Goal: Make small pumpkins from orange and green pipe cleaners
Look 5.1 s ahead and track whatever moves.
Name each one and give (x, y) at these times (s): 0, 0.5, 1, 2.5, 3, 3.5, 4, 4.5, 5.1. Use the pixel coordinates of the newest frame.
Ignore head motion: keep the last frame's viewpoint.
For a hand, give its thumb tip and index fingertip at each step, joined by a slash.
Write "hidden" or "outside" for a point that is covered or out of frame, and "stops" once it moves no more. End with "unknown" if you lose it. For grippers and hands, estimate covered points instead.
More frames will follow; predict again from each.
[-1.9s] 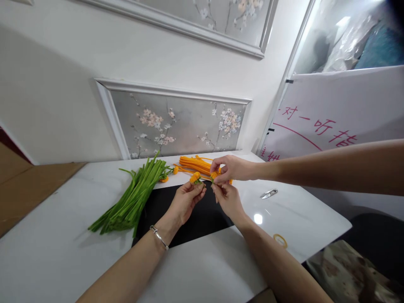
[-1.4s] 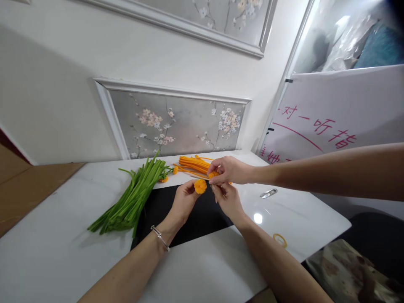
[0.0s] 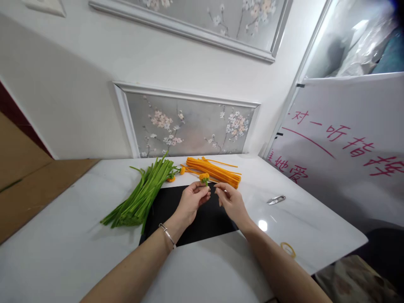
small orange pipe-cleaner pumpkin with green stem: (205, 178) (205, 187) (212, 181) (227, 172) (216, 176) (210, 177) (210, 176) (202, 176) (183, 168)
left hand: (211, 188)/(207, 185) (212, 189)/(206, 185) (214, 185)/(211, 182) (214, 182)/(214, 181) (220, 183)/(220, 185) (214, 183)/(216, 180) (214, 182)/(217, 181) (199, 176)/(198, 173) (188, 169)/(188, 165)
right hand: (218, 189)/(215, 188) (210, 196)/(208, 191) (223, 181)/(222, 192) (225, 180)/(225, 185) (218, 185)/(216, 192) (216, 188)/(215, 194) (216, 186)/(215, 194) (214, 192)/(211, 200) (259, 185)/(255, 183)

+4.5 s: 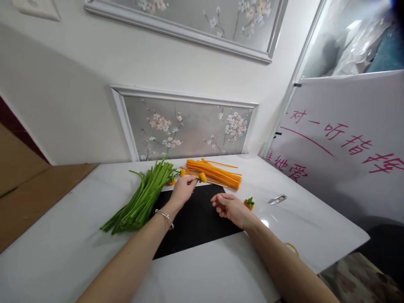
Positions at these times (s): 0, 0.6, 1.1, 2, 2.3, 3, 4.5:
small orange pipe-cleaner pumpkin with green stem: (202, 178) (183, 170) (182, 174) stops
small orange pipe-cleaner pumpkin with green leaves: (249, 204) (249, 204) (239, 190) (188, 199) (190, 200) (192, 200) (195, 197)
left hand: (199, 178)/(198, 175) (188, 171)/(187, 167) (183, 166)/(187, 164) (194, 202)/(195, 193) (194, 202)/(197, 194) (196, 204)/(199, 193) (198, 206)/(194, 185)
right hand: (215, 194)/(213, 202) (260, 186)/(256, 183) (246, 189)/(242, 193) (200, 200)/(201, 203) (199, 202)/(198, 205) (200, 200)/(199, 204) (204, 194)/(204, 205)

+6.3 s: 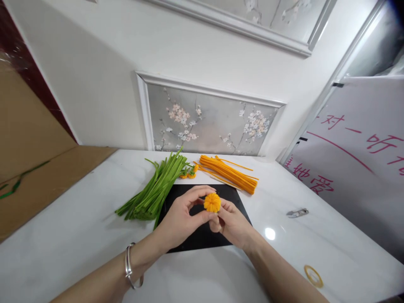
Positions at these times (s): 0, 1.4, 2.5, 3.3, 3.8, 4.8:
small orange pipe-cleaner pumpkin with green leaves: (212, 203) (194, 170) hidden hidden hidden hidden
thin wooden stick: (223, 182) hidden hidden (221, 179) (215, 175) (217, 190)
left hand: (213, 211)/(216, 193) (200, 212)/(205, 206) (201, 213)/(207, 208) (202, 207)/(206, 202) (215, 195)/(219, 191) (219, 203)/(223, 200)
right hand: (214, 201)/(212, 211) (192, 166)/(193, 162) unknown

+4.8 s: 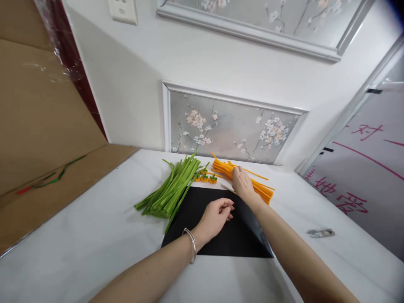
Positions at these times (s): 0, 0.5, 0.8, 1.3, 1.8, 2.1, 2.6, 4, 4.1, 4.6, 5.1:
pair of orange pipe cleaners: hidden (247, 176) (250, 176) (252, 177) (251, 172) (246, 203) (225, 215) (233, 199) (235, 200) (233, 204) (232, 205)
left hand: (233, 208)/(237, 205) (231, 209)/(236, 205) (232, 209)/(236, 206) (232, 209)/(237, 206) (233, 209)/(236, 206) (218, 180)/(223, 182) (216, 174)/(219, 173) (235, 203)/(237, 205) (236, 207)/(239, 211) (236, 207)/(237, 218) (234, 206)/(236, 214)
right hand: (238, 176)/(233, 174) (243, 175)/(243, 174) (245, 177)/(246, 176) (243, 180)/(246, 175) (249, 171)/(247, 173) (239, 194)/(237, 203) (227, 217)/(228, 225) (244, 204)/(240, 206) (244, 204)/(239, 207) (238, 209)/(235, 202) (238, 208)/(233, 202)

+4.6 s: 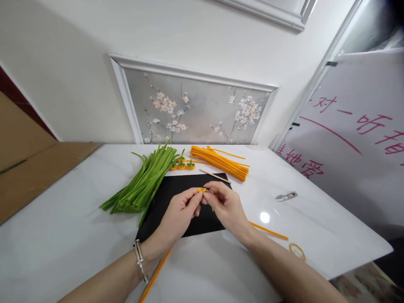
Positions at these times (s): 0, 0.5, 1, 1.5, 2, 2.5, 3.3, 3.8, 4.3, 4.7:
pair of orange pipe cleaners: (202, 190) (201, 192) (202, 193) (199, 196) (197, 195) (199, 191) (203, 196) (202, 200) stops
left hand: (204, 193)/(207, 203) (202, 193)/(205, 200) (203, 193)/(204, 205) (201, 194)/(199, 204) (197, 189)/(197, 204) (203, 196)/(204, 203) (204, 198)/(204, 208) (204, 199)/(201, 212) stops
right hand: (207, 194)/(205, 188) (207, 194)/(202, 189) (210, 194)/(201, 192) (212, 196)/(198, 196) (210, 198)/(198, 197) (214, 196)/(200, 194) (209, 198)/(200, 189) (211, 200)/(201, 195) (211, 200)/(205, 200) (210, 200)/(206, 200)

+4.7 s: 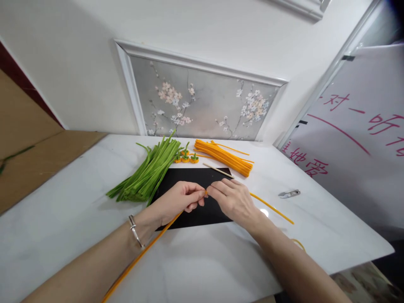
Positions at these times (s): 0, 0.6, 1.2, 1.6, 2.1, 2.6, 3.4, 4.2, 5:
left hand: (209, 193)/(204, 203) (208, 201)/(204, 209) (204, 197)/(204, 209) (209, 200)/(204, 208) (204, 194)/(203, 204) (209, 196)/(211, 204) (203, 198)/(202, 205) (204, 201)/(201, 213) (202, 196)/(202, 205)
right hand: (213, 192)/(209, 192) (212, 196)/(206, 197) (212, 194)/(204, 188) (214, 194)/(207, 195) (214, 191)/(212, 198) (213, 189)/(207, 192) (213, 195)/(214, 205) (217, 195)/(214, 204) (211, 192)/(208, 193)

